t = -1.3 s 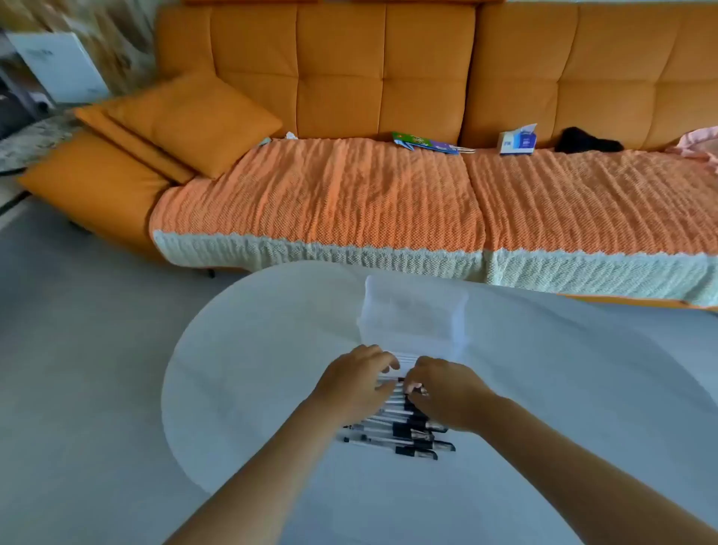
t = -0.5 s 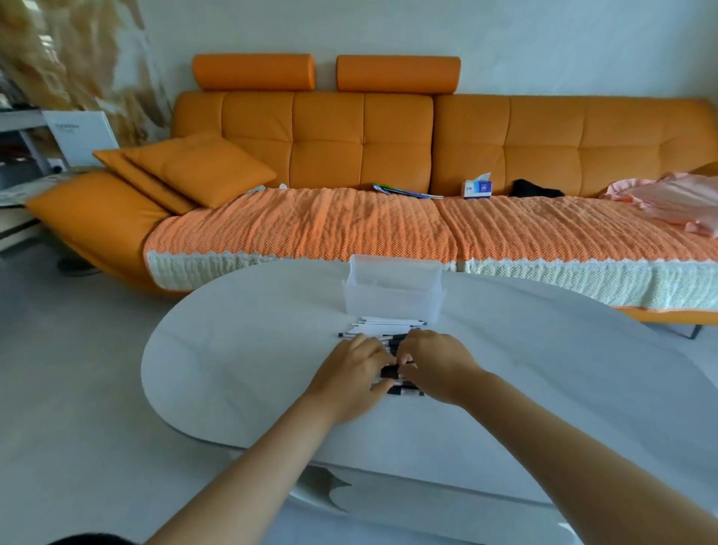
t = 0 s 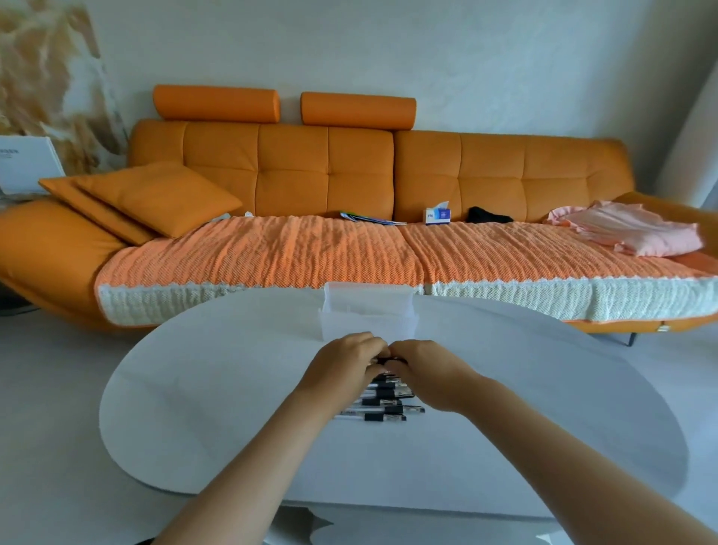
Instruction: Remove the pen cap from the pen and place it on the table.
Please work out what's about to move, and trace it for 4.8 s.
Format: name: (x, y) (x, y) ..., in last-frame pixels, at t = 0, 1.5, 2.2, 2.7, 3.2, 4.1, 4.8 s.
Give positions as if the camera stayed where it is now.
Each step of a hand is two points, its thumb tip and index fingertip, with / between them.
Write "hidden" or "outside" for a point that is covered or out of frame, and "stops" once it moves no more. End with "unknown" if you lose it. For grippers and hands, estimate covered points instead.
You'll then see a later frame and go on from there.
clear pen with black grip: (379, 360) (392, 344) (393, 349) (374, 351) (377, 361) (380, 361) (344, 367)
clear pen cap with black clip: (393, 360) (434, 372) (425, 377) stops
left hand: (387, 364)/(389, 356) (393, 341)/(396, 339) (398, 352)/(397, 343) (376, 349)/(378, 346) (377, 350)/(373, 357) (390, 361)/(384, 357) (352, 372)/(350, 367)
right hand: (386, 359)/(391, 371) (438, 369)/(432, 358) (409, 346)/(402, 350) (388, 349)/(386, 351) (385, 363)/(387, 358) (392, 363)/(395, 361) (397, 375)/(399, 379)

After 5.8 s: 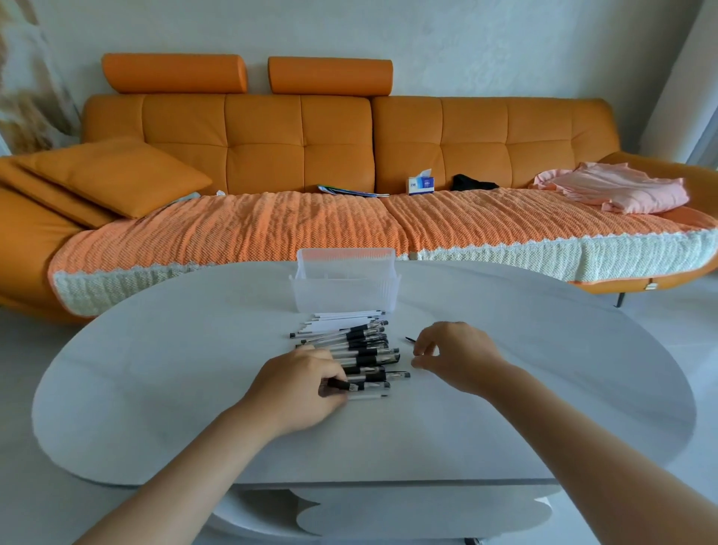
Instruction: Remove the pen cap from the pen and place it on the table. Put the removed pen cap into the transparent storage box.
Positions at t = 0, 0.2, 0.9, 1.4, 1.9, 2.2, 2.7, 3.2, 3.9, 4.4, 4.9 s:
clear pen with black grip: (335, 384) (340, 372) (313, 322) (311, 321) (318, 322) (320, 319) (319, 309) (319, 315) (330, 327) (336, 328) (346, 327)
thin white pen refill: (368, 397) (351, 396) stops
thin white pen refill: hidden hidden hidden hidden (341, 317) (342, 317) (352, 310) (359, 310) (365, 322) stops
left hand: (349, 387)/(349, 378) (351, 389)/(354, 365) (316, 320)/(324, 316) (312, 319)/(320, 314) (322, 320)/(328, 315) (322, 317)/(328, 308) (329, 307)/(330, 302) (329, 312)/(336, 304) (341, 325)/(350, 316) (356, 328)/(356, 313) (365, 326)/(363, 318)
right hand: (412, 355)/(416, 353) (408, 355)/(409, 353) (362, 315)/(353, 321) (357, 310)/(348, 310) (351, 317)/(358, 316) (351, 312)/(353, 315) (379, 303)/(363, 305) (404, 310)/(385, 311) (384, 319)/(370, 317) (373, 326)/(371, 323) (373, 322)/(369, 324)

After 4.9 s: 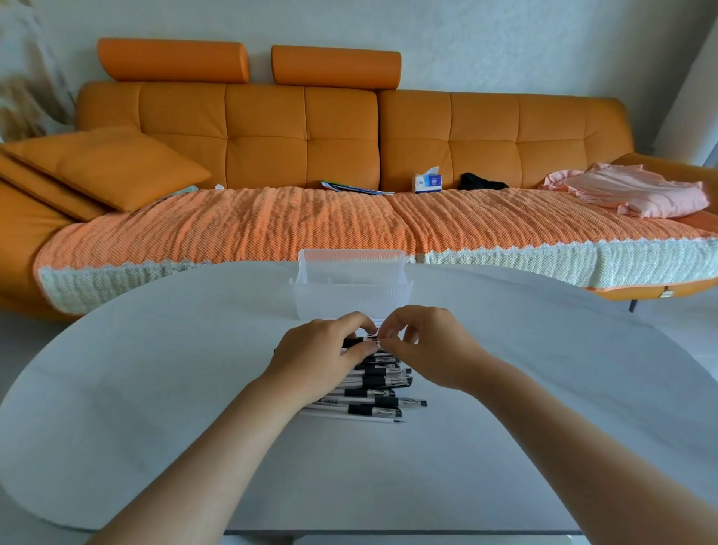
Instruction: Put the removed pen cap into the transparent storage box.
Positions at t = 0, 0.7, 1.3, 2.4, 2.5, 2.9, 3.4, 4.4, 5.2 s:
clear pen with black grip: (352, 342) (398, 350) (401, 342) (369, 345) (366, 343) (365, 345) (374, 349) (385, 345) (387, 340)
left hand: (375, 341)/(371, 331) (408, 347)/(407, 353) (408, 338)/(406, 343) (379, 343)/(381, 341) (378, 342)/(379, 342) (377, 344)/(378, 344) (384, 351)/(383, 351) (395, 348)/(400, 344) (387, 335)/(394, 332)
right hand: (383, 336)/(379, 339) (419, 350)/(419, 365) (446, 358)/(442, 373) (408, 342)/(407, 343) (401, 343)/(401, 343) (396, 341)/(393, 342) (391, 343)/(392, 352) (403, 346)/(405, 347) (433, 350)/(435, 342)

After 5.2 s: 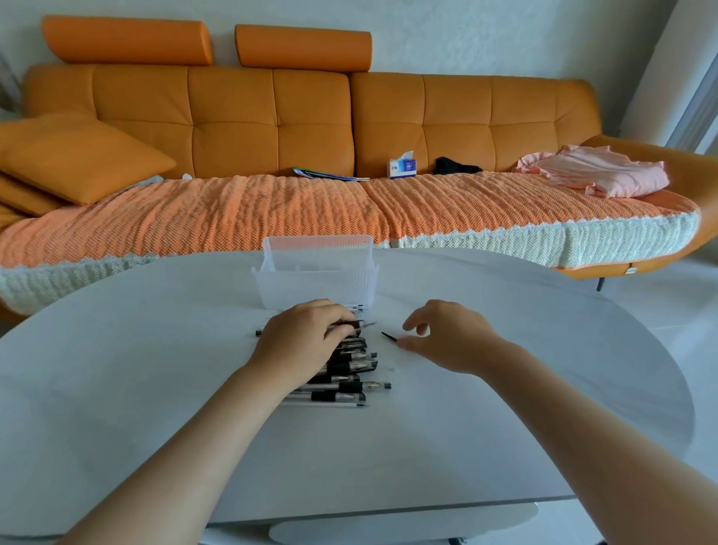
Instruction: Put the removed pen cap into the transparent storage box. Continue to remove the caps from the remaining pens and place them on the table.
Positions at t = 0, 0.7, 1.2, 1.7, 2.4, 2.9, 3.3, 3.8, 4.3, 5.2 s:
clear pen with black grip: (348, 325) (342, 327) (338, 328) (334, 327) (315, 276) (312, 270) (316, 292) stops
clear pen cap with black clip: (390, 337) (386, 327) (372, 326) (356, 305) (335, 277) hidden hidden hidden hidden hidden
left hand: (350, 320)/(357, 317) (347, 325)/(351, 321) (345, 325)/(349, 323) (328, 328)/(335, 327) (286, 284)/(273, 245) (285, 300)/(278, 260) (288, 303)/(278, 260) (328, 351)/(329, 346) (346, 399)/(346, 383) (317, 365)/(317, 367)
right hand: (398, 333)/(402, 326) (378, 327)/(376, 323) (361, 328)/(358, 323) (348, 324)/(365, 345) (339, 274)/(325, 271) (329, 264)/(312, 276) (321, 270)/(325, 279) (375, 323)/(357, 332) (391, 369)/(390, 373) (363, 366)/(360, 364)

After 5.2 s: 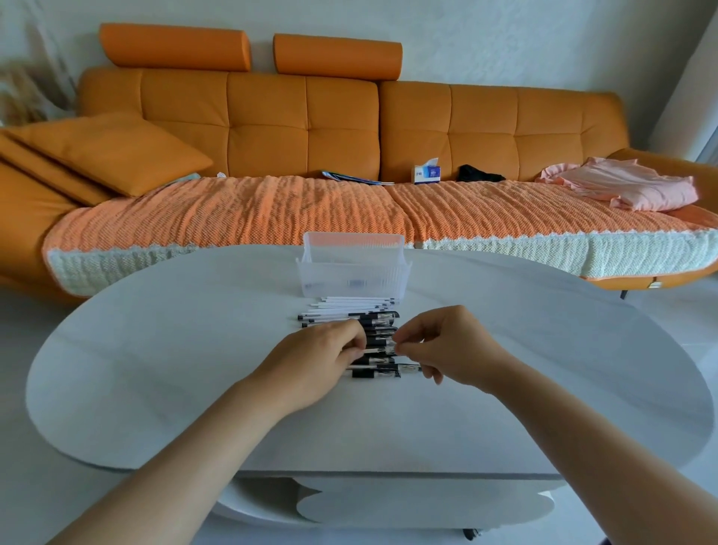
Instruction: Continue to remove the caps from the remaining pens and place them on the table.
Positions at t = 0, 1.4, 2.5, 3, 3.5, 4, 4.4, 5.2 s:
clear pen with black grip: hidden (370, 380) (373, 323) (378, 328) (389, 320) (391, 314) (388, 317) (376, 313)
clear pen cap with black clip: hidden hidden (386, 321) (395, 327) hidden hidden hidden (428, 335)
left hand: (361, 345)/(361, 347) (375, 386)/(378, 382) (367, 327)/(368, 328) (377, 328)/(379, 321) (389, 321)/(393, 315) (394, 315)/(395, 313) (392, 323)/(394, 318) (369, 309)/(371, 312)
right hand: (402, 348)/(399, 346) (399, 366)/(391, 365) (387, 335)/(379, 318) (391, 327)/(393, 344) (399, 320)/(399, 333) (399, 314)/(402, 326) (402, 317)/(412, 331) (428, 334)/(423, 325)

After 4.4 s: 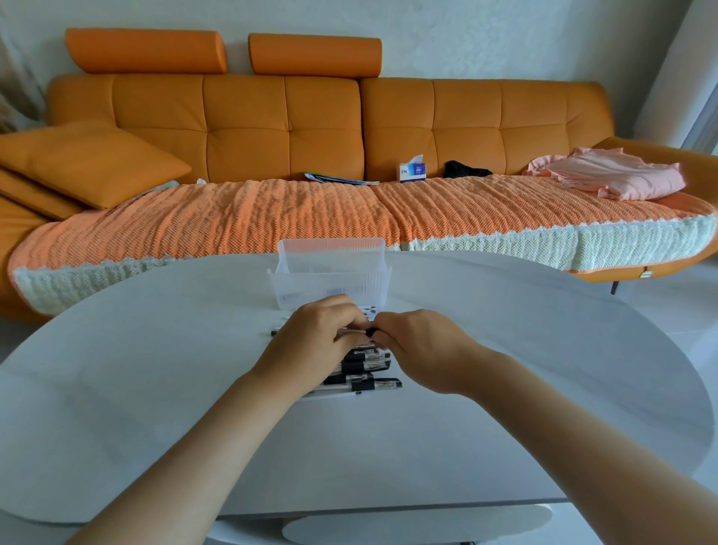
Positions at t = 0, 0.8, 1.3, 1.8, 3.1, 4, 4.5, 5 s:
clear pen with black grip: (362, 331) (351, 326) (354, 330) (346, 330) (341, 341) (339, 345) (267, 331) (305, 333)
left hand: (367, 338)/(368, 332) (342, 323)/(346, 325) (353, 330)/(352, 327) (340, 327)/(342, 328) (349, 341)/(340, 344) (332, 337)/(328, 351) (277, 340)/(276, 331) (312, 341)/(315, 329)
right hand: (377, 330)/(389, 345) (409, 345)/(404, 335) (389, 327)/(378, 310) (361, 330)/(356, 333) (357, 339)/(355, 335) (349, 340)/(349, 337) (351, 328)/(348, 332) (351, 329)/(347, 334)

